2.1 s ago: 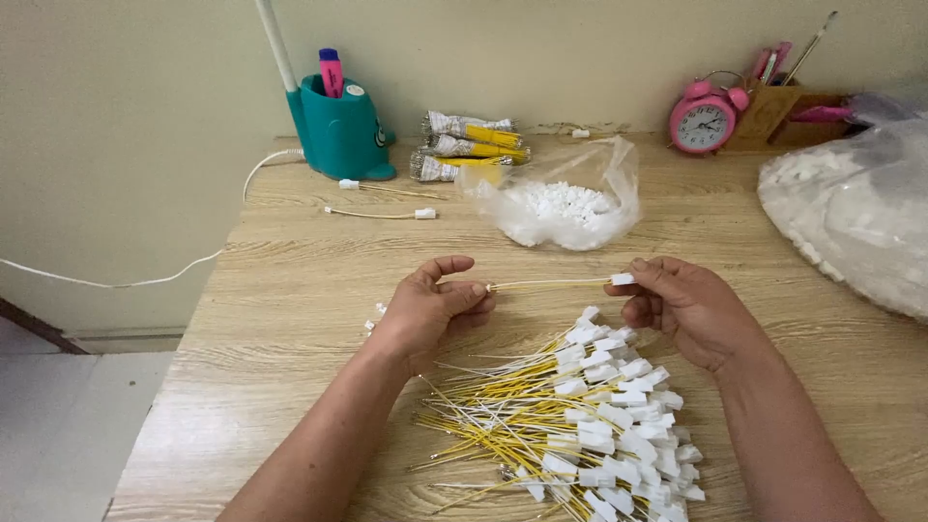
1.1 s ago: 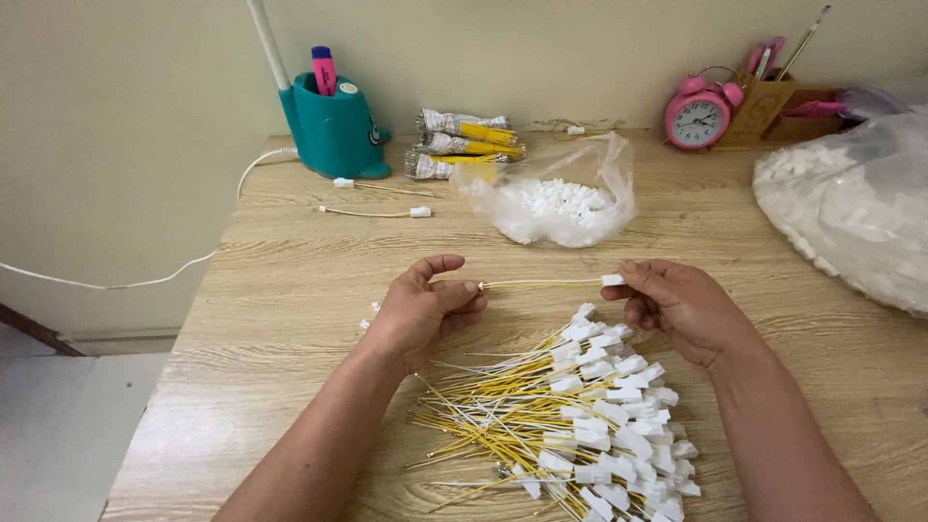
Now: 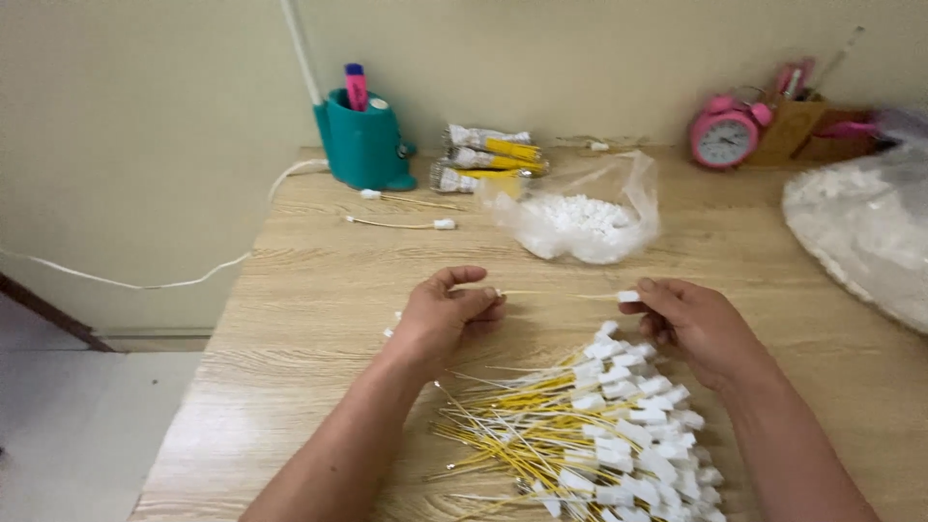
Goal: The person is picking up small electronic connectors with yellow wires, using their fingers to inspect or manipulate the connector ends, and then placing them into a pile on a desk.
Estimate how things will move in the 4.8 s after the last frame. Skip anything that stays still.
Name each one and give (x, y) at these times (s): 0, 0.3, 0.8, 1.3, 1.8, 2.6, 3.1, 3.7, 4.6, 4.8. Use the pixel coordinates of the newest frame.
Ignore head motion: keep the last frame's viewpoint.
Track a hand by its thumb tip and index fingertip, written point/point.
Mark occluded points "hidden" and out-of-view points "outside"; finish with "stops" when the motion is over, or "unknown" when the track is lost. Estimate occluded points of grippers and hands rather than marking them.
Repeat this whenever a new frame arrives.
yellow and white wire with two white connectors: (400, 225) (400, 225) (400, 225) (402, 203) (543, 234) (534, 253) (549, 258) (549, 268) (548, 278) (548, 278)
left hand: (494, 296)/(481, 276) (449, 258)/(450, 250) (338, 197)/(339, 206) (356, 210)/(359, 210) (491, 248)/(503, 253) (460, 250)/(468, 252) (463, 257)/(470, 266) (468, 266)/(474, 277) (467, 275)/(474, 284) (465, 275)/(472, 284)
right hand: (639, 282)/(631, 297) (647, 283)/(633, 301) (631, 285)/(633, 295) (659, 269)/(654, 265) (553, 241)/(549, 231) (595, 254)/(571, 246) (607, 260)/(597, 238) (608, 276)/(606, 260) (605, 291)/(604, 272) (606, 290)/(605, 273)

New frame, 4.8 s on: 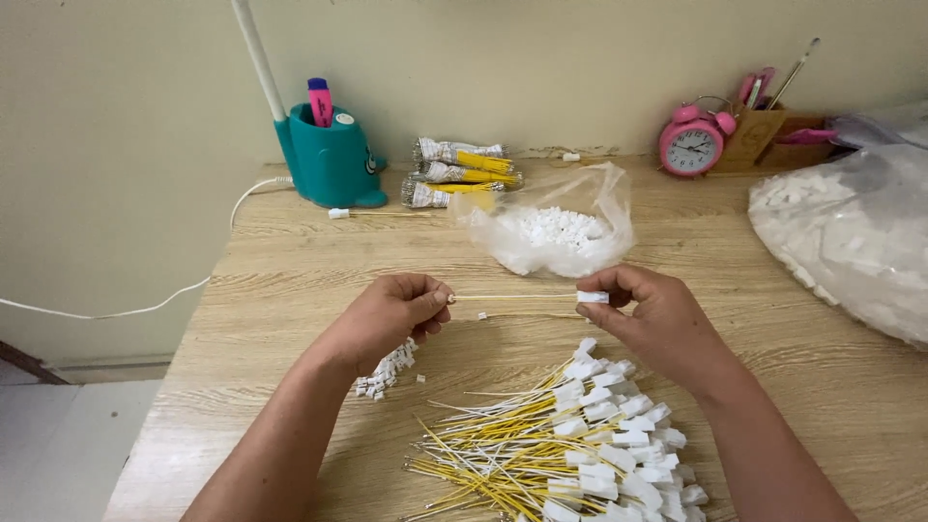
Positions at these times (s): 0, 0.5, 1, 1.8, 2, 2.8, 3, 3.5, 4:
yellow and white wire with two white connectors: (526, 297) (525, 298) (522, 300) (524, 302) (523, 301) (525, 302) (524, 304) (521, 302) (498, 279)
left hand: (442, 297)/(450, 306) (443, 298)/(450, 305) (447, 298)/(448, 311) (445, 302)/(451, 309) (446, 304)/(452, 309) (446, 306)/(454, 311) (451, 302)/(452, 316) (447, 301)/(451, 312) (432, 279)/(438, 280)
right hand: (585, 309)/(583, 291) (586, 310)/(583, 290) (587, 313)/(583, 292) (588, 309)/(584, 290) (586, 312)/(584, 292) (587, 309)/(583, 291) (588, 311)/(584, 294) (584, 312)/(580, 290) (578, 306)/(575, 272)

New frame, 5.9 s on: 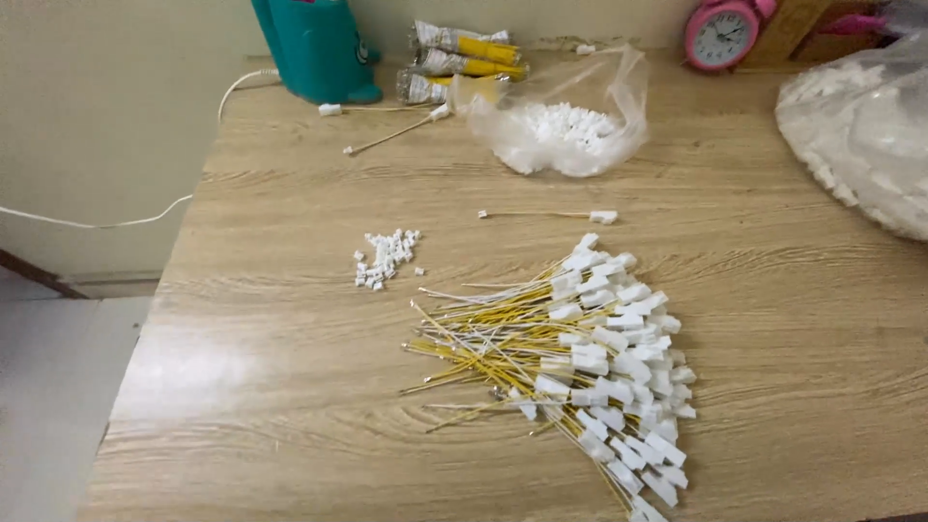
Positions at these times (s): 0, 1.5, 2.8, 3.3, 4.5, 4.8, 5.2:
yellow and white wire with large white connector: hidden hidden (577, 255) (544, 202) (502, 188) (508, 188) (513, 187)
left hand: (97, 109)/(76, 79) (366, 189)/(369, 146) (506, 237)/(519, 238) (485, 204)/(496, 200) (480, 194)/(493, 182) (481, 197)/(492, 184) (468, 191)/(474, 183)
right hand: (721, 199)/(720, 183) (622, 199)/(605, 186) (629, 245)/(617, 248) (600, 198)/(596, 207) (506, 180)/(500, 198) (513, 178)/(505, 194) (546, 183)/(524, 191)

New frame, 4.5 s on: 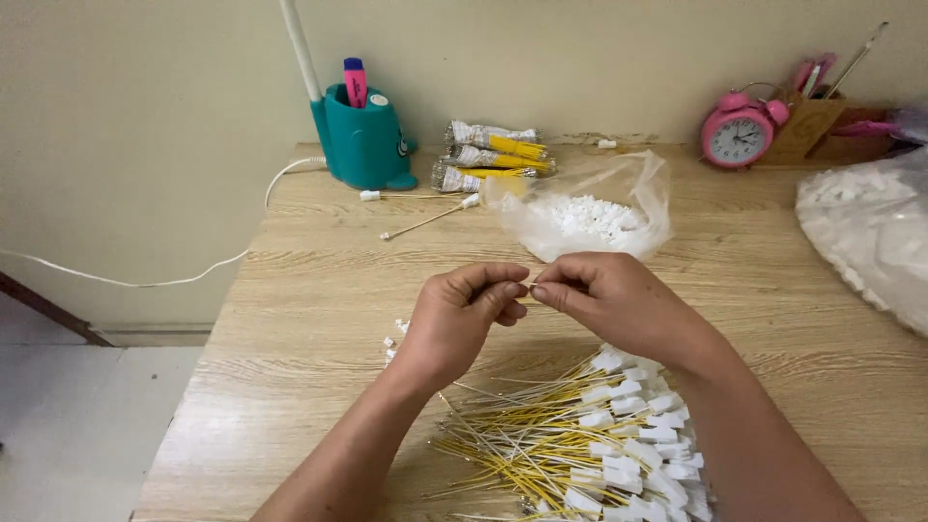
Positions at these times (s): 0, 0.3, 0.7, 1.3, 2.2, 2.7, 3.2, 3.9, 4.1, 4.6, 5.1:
yellow and white wire with two white connectors: (566, 307) (566, 307) (566, 307) (566, 307) (566, 307) (566, 307) (566, 307) (566, 307) (566, 307) (571, 304) (563, 266)
yellow and white wire with large white connector: (534, 286) (540, 286) (544, 283) (550, 278) (543, 286) (537, 290) (586, 287) (629, 262) (631, 258) (652, 294) (667, 269)
left hand: (512, 288)/(524, 277) (513, 292)/(523, 279) (500, 284)/(505, 275) (480, 277)/(487, 270) (493, 288)/(499, 283) (517, 298)/(523, 290) (401, 302)/(416, 294) (493, 305)/(498, 307) (509, 303)/(501, 304) (506, 304)/(503, 301) (503, 296)/(501, 301)
right hand: (539, 281)/(531, 296) (545, 281)/(537, 294) (576, 286)/(554, 288) (614, 288)/(597, 278) (572, 277)/(553, 266) (529, 299)/(526, 304) (562, 288)/(560, 293) (616, 254)/(614, 268) (614, 254)/(618, 275) (633, 331)/(635, 313) (627, 278)/(621, 283)

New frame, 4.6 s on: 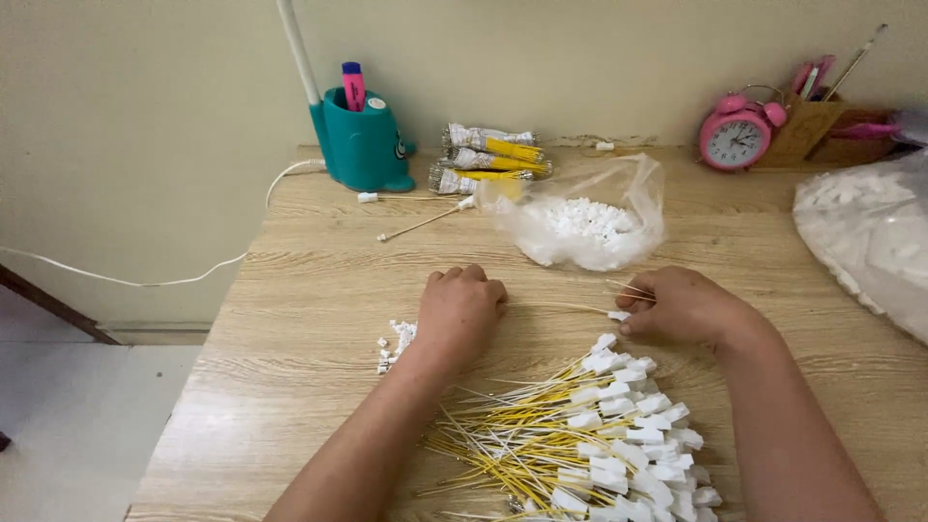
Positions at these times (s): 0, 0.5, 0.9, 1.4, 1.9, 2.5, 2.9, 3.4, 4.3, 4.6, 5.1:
yellow and white wire with two white connectors: (564, 306) (554, 268) (548, 272) (543, 275) (536, 280) (532, 288) (534, 286) (536, 283) (531, 301) (542, 300) (506, 308)
yellow and white wire with large white connector: (645, 296) (658, 271) (654, 260) (645, 273) (641, 274) (637, 286) (639, 284) (644, 283) (630, 291) (612, 290) (572, 286)
left hand: (500, 305)/(498, 302) (496, 297)/(493, 302) (487, 292)/(489, 276) (478, 284)/(481, 270) (473, 282)/(464, 260) (475, 292)/(471, 266) (476, 295)/(466, 264) (474, 287)/(463, 264) (476, 298)/(484, 293) (443, 277)/(458, 269) (436, 345)/(446, 326)
right hand: (625, 332)/(629, 315) (618, 280)/(613, 285) (622, 260)/(633, 288) (611, 263)/(643, 295) (609, 276)/(630, 300) (606, 293)/(615, 307) (600, 287)/(606, 300) (606, 281)/(617, 309) (598, 296)/(598, 304) (612, 297)/(604, 293) (551, 287)/(548, 290)

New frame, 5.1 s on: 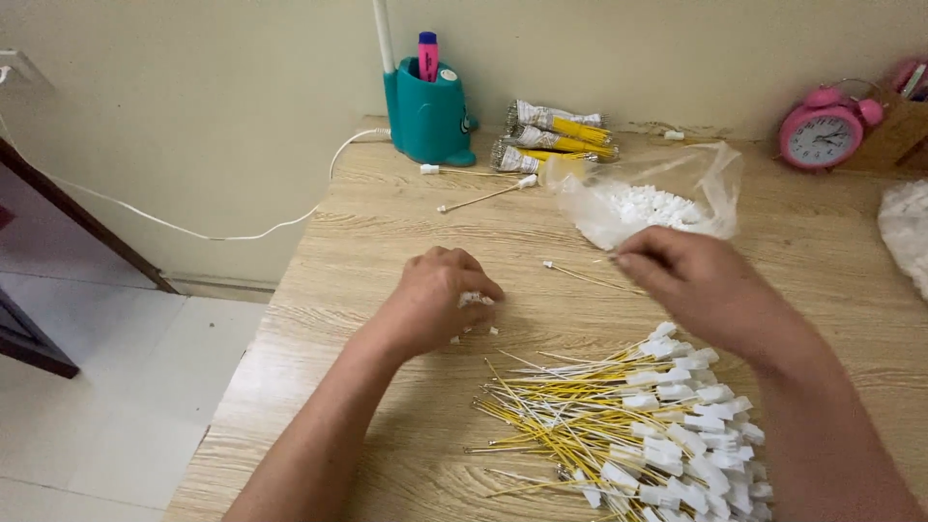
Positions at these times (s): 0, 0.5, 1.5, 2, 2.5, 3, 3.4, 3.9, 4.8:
yellow and white wire with large white connector: (642, 265) (623, 282) (637, 246) (640, 250) (636, 249) (621, 255) (602, 259) (617, 258) (611, 248)
left hand: (492, 314)/(502, 296) (492, 329)/(495, 325) (545, 233)/(560, 220) (551, 238)/(560, 225) (549, 234)/(555, 232) (549, 238)/(555, 234) (569, 246)/(563, 236) (539, 232)/(532, 222) (534, 235)/(525, 227)
right hand: (622, 264)/(616, 268) (591, 279)/(582, 278) (600, 244)/(599, 248) (599, 245)/(598, 249) (596, 249)/(596, 254) (599, 253)/(588, 249) (588, 266)/(583, 265) (637, 228)/(615, 254) (645, 259)/(626, 255)

